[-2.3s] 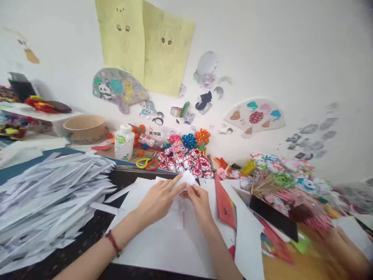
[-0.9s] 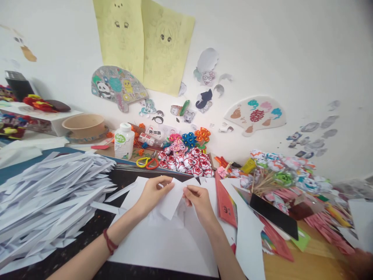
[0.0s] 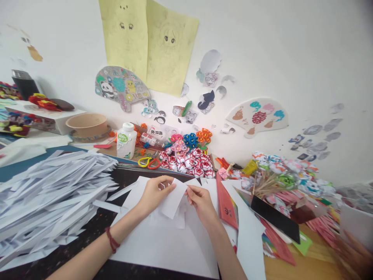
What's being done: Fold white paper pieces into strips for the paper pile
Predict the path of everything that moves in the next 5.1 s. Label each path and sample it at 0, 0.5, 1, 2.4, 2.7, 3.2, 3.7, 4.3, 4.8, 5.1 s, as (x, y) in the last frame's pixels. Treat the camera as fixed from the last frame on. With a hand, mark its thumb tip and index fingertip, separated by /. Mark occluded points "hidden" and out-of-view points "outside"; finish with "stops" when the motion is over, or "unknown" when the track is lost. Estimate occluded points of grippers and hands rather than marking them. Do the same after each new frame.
small white paper sheet: (174, 199) (173, 201) (173, 201) (173, 205) (169, 201) (189, 190) (182, 191) (189, 188) (190, 183) (177, 182)
left hand: (175, 184)/(177, 183) (174, 180)/(176, 184) (174, 180)/(176, 183) (177, 182)/(177, 190) (174, 181)/(174, 189) (180, 186)/(177, 194) (183, 179)/(182, 185) (184, 182)/(183, 190) (183, 177)/(183, 176) (170, 169)/(168, 177)
right hand: (188, 188)/(184, 193) (187, 188)/(183, 190) (186, 190)/(183, 188) (182, 183)/(180, 187) (177, 181)/(175, 183) (199, 175)/(198, 176) (191, 176)/(189, 177) (200, 175)/(198, 177) (205, 174)/(204, 177) (189, 179)/(188, 183)

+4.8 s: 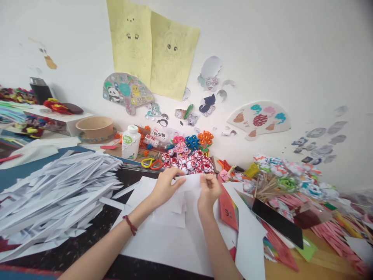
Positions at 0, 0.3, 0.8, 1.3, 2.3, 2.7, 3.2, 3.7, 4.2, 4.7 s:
small white paper sheet: (190, 183) (178, 182) (182, 202) (178, 195) (177, 181) (180, 177) (179, 177) (180, 180) (178, 192) (180, 188)
left hand: (183, 178)/(184, 177) (172, 169)/(169, 177) (179, 181)/(175, 190) (175, 176)/(172, 184) (176, 174)/(178, 173) (178, 179)/(180, 172) (180, 179)/(180, 171) (179, 177)/(180, 171) (179, 178)/(181, 177) (181, 181)/(182, 178)
right hand: (205, 175)/(204, 178) (189, 179)/(189, 183) (182, 184)/(182, 190) (184, 187)/(184, 193) (175, 187)/(179, 172) (180, 183)/(177, 172) (181, 183)/(176, 170) (182, 182)/(178, 171) (181, 184)/(177, 175) (184, 182)/(179, 175)

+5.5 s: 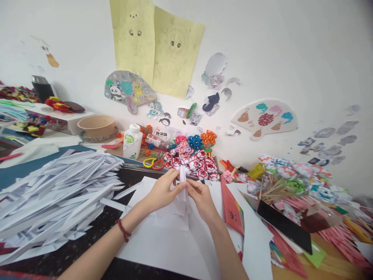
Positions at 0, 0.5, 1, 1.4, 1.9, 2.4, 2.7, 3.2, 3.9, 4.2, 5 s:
small white paper sheet: (182, 184) (183, 175) (183, 179) (182, 178) (188, 185) (189, 181) (190, 185) (188, 185) (192, 191) (183, 200) (202, 188)
left hand: (186, 183)/(185, 182) (182, 179)/(186, 168) (180, 181)/(182, 184) (175, 172)/(174, 179) (177, 177)/(176, 182) (183, 182)/(187, 172) (185, 185)/(189, 179) (181, 180)/(179, 184) (184, 183)/(182, 189) (185, 187)/(185, 193) (177, 186)/(175, 192)
right hand: (188, 184)/(183, 174) (179, 189)/(185, 172) (183, 186)/(182, 184) (193, 180)/(191, 180) (189, 188)/(186, 181) (185, 190)/(183, 186) (186, 188)/(183, 184) (191, 182)/(196, 177) (201, 178)/(201, 183) (189, 184)/(189, 189) (217, 179)/(218, 187)

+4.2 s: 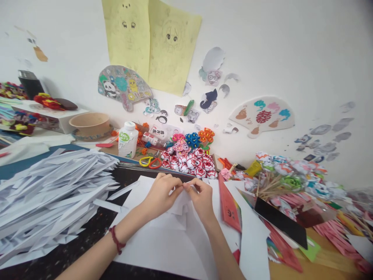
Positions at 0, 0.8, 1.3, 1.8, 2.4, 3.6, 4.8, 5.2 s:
small white paper sheet: (180, 200) (200, 187) (181, 190) (184, 209) (179, 203) (178, 188) (186, 196) (191, 189)
left hand: (182, 186)/(182, 192) (174, 185)/(172, 192) (178, 176)/(175, 183) (181, 183)/(176, 194) (176, 177)/(173, 187) (171, 168)/(170, 177) (180, 189)/(177, 197) (188, 191)/(190, 178)
right hand: (186, 183)/(186, 188) (215, 177)/(216, 186) (190, 182)/(191, 188) (183, 187)/(182, 194) (184, 192)/(184, 198) (191, 183)/(187, 182) (193, 185)/(188, 190) (199, 180)/(199, 191)

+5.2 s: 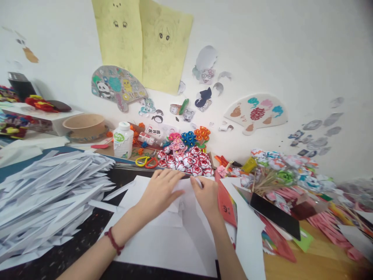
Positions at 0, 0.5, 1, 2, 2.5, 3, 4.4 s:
small white paper sheet: (185, 187) (184, 180) (187, 177) (175, 199) (174, 211) (177, 211) (172, 203)
left hand: (182, 189)/(185, 176) (185, 190)/(186, 173) (182, 186)/(185, 181) (173, 180)/(173, 183) (178, 187)/(180, 189) (177, 188)/(179, 190) (174, 182)/(174, 184)
right hand: (193, 177)/(194, 188) (186, 181)/(184, 170) (185, 181)/(182, 174) (181, 183)/(180, 186) (179, 189)/(179, 194) (180, 188)/(178, 192) (179, 186)/(178, 187)

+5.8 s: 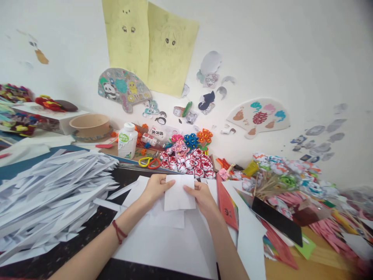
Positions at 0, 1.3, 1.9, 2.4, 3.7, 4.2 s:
small white paper sheet: (180, 192) (185, 180) (185, 180) (175, 173) (173, 185) (173, 189)
white paper half piece: hidden hidden hidden (195, 180) (187, 184) (187, 184)
left hand: (179, 181)/(176, 185) (177, 179)/(177, 185) (178, 179)/(178, 185) (174, 174)/(174, 176) (174, 182)/(172, 185) (177, 182)/(173, 189)
right hand: (186, 187)/(183, 183) (187, 184)/(185, 183) (187, 184)/(186, 184) (192, 181)/(190, 181) (186, 190)/(190, 202) (185, 188)/(186, 196)

